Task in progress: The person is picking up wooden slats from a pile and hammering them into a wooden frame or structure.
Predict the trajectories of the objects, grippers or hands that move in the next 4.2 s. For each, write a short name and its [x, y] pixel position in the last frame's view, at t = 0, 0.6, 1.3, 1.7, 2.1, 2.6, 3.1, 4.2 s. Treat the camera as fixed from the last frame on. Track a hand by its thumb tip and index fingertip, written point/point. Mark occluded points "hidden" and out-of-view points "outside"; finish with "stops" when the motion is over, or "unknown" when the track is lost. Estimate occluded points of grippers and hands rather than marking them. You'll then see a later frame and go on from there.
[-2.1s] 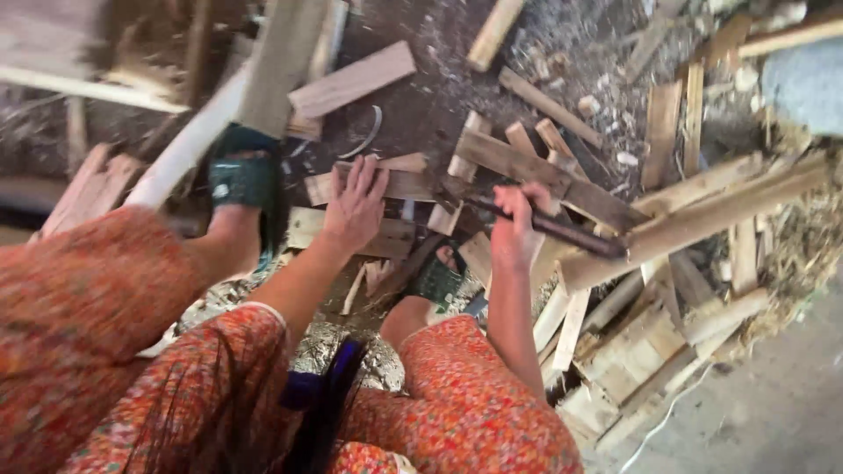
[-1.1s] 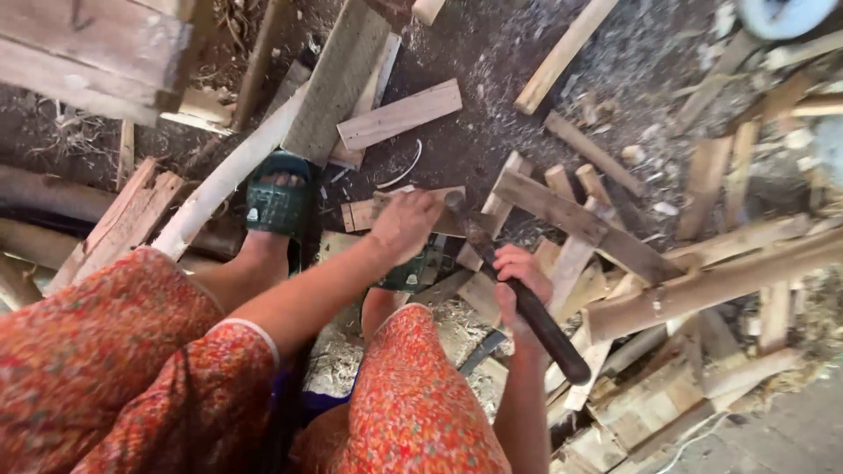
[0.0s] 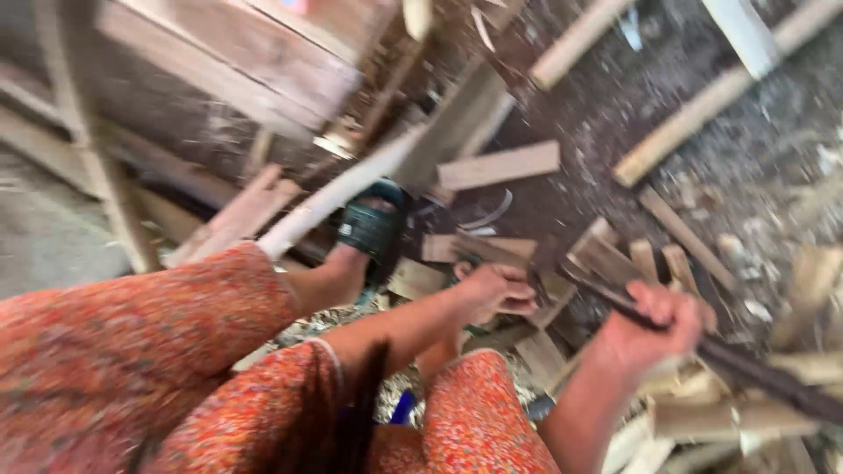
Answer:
claw hammer with black handle: [659, 323] [631, 347] [657, 372] [661, 374] [646, 371] [544, 381] [536, 363] [568, 348]
left hand: [531, 291]/[536, 288] [533, 291]/[548, 287] [517, 287]/[532, 277] [429, 159]/[437, 168] [297, 66]/[295, 86] [521, 273]/[533, 273] [505, 285]/[521, 270] [507, 285]/[521, 268]
right hand: [681, 298]/[677, 328] [688, 366]/[670, 384] [695, 376]/[675, 402] [734, 410]/[708, 428] [709, 406]/[690, 421] [515, 386]/[544, 364] [532, 365]/[540, 327] [572, 313]/[575, 290]

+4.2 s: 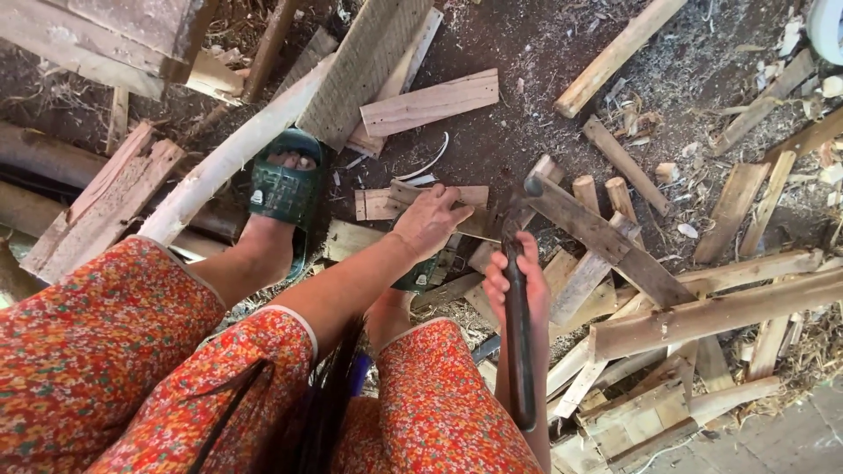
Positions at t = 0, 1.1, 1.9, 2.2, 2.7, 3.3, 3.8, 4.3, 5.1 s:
claw hammer with black handle: [516, 296] [573, 257] [557, 258] [528, 274] [572, 227] [616, 225] [577, 261] [554, 261] outside
left hand: [453, 235]/[466, 216] [452, 238]/[468, 219] [454, 233]/[471, 213] [455, 237]/[472, 215] [455, 238]/[469, 216] [490, 237]/[481, 222] [462, 229]/[454, 229] outside [398, 210]/[406, 205]
right hand: [519, 260]/[521, 236] [545, 225]/[550, 246] [522, 226]/[534, 247] [499, 242]/[504, 257] [529, 197]/[545, 215] [601, 207]/[621, 214] [561, 217]/[577, 245] [531, 257]/[546, 234] outside

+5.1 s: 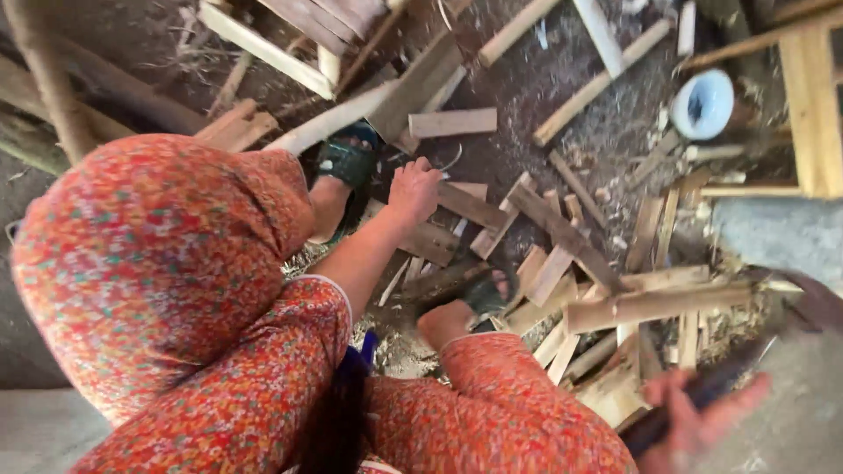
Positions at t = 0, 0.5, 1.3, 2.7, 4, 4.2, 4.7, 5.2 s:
claw hammer with black handle: [718, 382] [590, 319] [563, 311] [554, 289] [536, 276] [541, 272] [531, 229] [525, 220]
narrow dark brown wooden slat: [458, 201] [456, 198] [443, 94] stops
narrow pale pinkish wooden slat: [454, 192] [454, 192] [463, 164] [462, 109] stops
wide weathered wooden slat with nail holes: [415, 234] [415, 234] [415, 234] [455, 232] [457, 234] [451, 222] [444, 220] [441, 223]
left hand: [425, 191]/[431, 188] [424, 191]/[451, 181] [431, 184]/[442, 167] [447, 250]/[474, 225] [464, 260]/[483, 221] [462, 241]/[478, 207] [452, 236]/[467, 199] [448, 239]/[467, 199]
right hand: [668, 381]/[766, 380] [568, 309]/[579, 301] [550, 303]/[555, 299] [545, 283]/[546, 287] [529, 279]/[529, 279] [531, 271]/[534, 267] [522, 227]/[541, 209] [510, 222]/[532, 204]

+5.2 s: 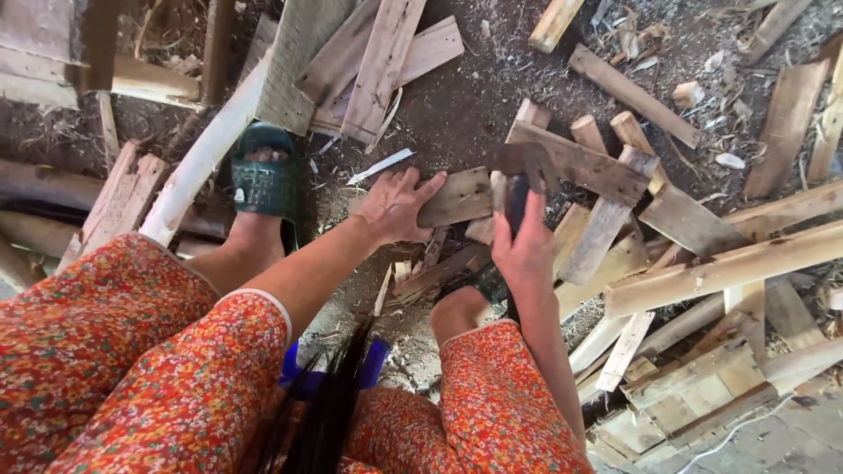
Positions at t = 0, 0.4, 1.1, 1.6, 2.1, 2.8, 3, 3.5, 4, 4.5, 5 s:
claw hammer with black handle: [518, 204] [540, 228] [516, 265] [516, 265] [516, 265] [516, 265] [516, 265] [516, 265] [516, 265] [541, 254] [542, 239]
wide weathered wooden slat with nail holes: [428, 204] [432, 198] [463, 218] [440, 175] [440, 175] [440, 175] [440, 175] [437, 182] [452, 195] [418, 200] [424, 212]
left hand: [428, 235]/[444, 175] [443, 226]/[456, 181] [472, 222]/[498, 216] [500, 239]/[500, 218] [481, 276]/[474, 268] outside outside [403, 191]/[407, 191] [418, 204]/[421, 196] [402, 198]/[401, 198] [410, 217]/[403, 206]
right hand: [493, 212]/[524, 177] [519, 233]/[558, 206] [555, 221]/[550, 232] [514, 237]/[508, 256] [490, 281]/[488, 277] [535, 214]/[534, 218] [551, 260]/[553, 262] [475, 151]/[481, 120] [541, 183]/[534, 141] [519, 255]/[545, 221] [512, 240]/[540, 214]

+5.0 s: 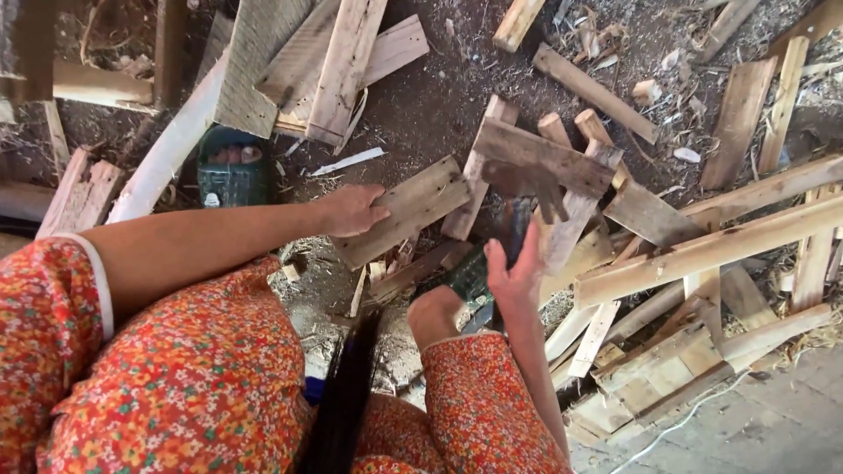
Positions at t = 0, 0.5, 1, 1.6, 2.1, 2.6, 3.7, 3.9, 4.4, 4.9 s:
claw hammer with black handle: [516, 237] [493, 226] [498, 226] [505, 232] [521, 237] [534, 241] [519, 246] [520, 245] [509, 256] [509, 256]
wide weathered wooden slat with nail holes: [402, 212] [404, 213] [398, 217] [400, 216] [398, 215] [397, 212] [391, 185] [367, 170] [369, 214] [365, 226]
left hand: [387, 218]/[380, 207] [389, 219]/[383, 215] [389, 215]/[386, 207] [388, 219]/[385, 213] [386, 214]/[381, 206] [387, 214]/[378, 199] [368, 191]/[378, 199] [355, 188]/[376, 215] [358, 214]/[360, 249] [351, 210]/[351, 252]
right hand: [488, 238]/[514, 212] [481, 227]/[509, 203] [482, 229]/[513, 204] [471, 238]/[509, 203] [484, 243]/[521, 212] [508, 243]/[546, 208] [508, 237]/[527, 208] [503, 232]/[536, 207] [479, 207]/[495, 188] [467, 226]/[481, 212]

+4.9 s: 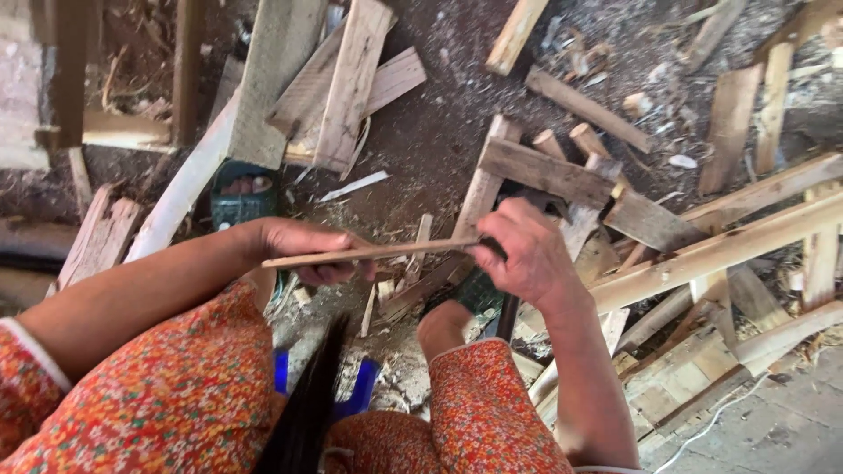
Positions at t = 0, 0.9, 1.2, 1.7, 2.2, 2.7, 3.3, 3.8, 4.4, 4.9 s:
claw hammer with black handle: [508, 305] [508, 305] [508, 305] [508, 305] [508, 305] [508, 305] [508, 305] [527, 274] [562, 308] [508, 265]
wide weathered wooden slat with nail holes: [373, 252] [371, 232] [385, 241] [411, 224] [377, 203] [334, 212] [344, 168] [379, 180] [438, 215] [433, 214]
left hand: [359, 237]/[361, 277] [347, 208]/[346, 268] [370, 257]/[382, 265] [374, 269]/[387, 239] [356, 244]/[361, 209] [329, 246]/[343, 224] [337, 222]/[313, 129] [367, 214]/[375, 169] [410, 223]/[405, 223] [395, 231]/[393, 231]
right hand: [470, 247]/[483, 232] [472, 222]/[475, 227] [475, 219]/[479, 226] [482, 210]/[477, 223] [512, 206]/[508, 184] outside [541, 241]/[559, 219] [531, 267]/[550, 241] [559, 303]/[538, 274] [498, 263]/[516, 250]

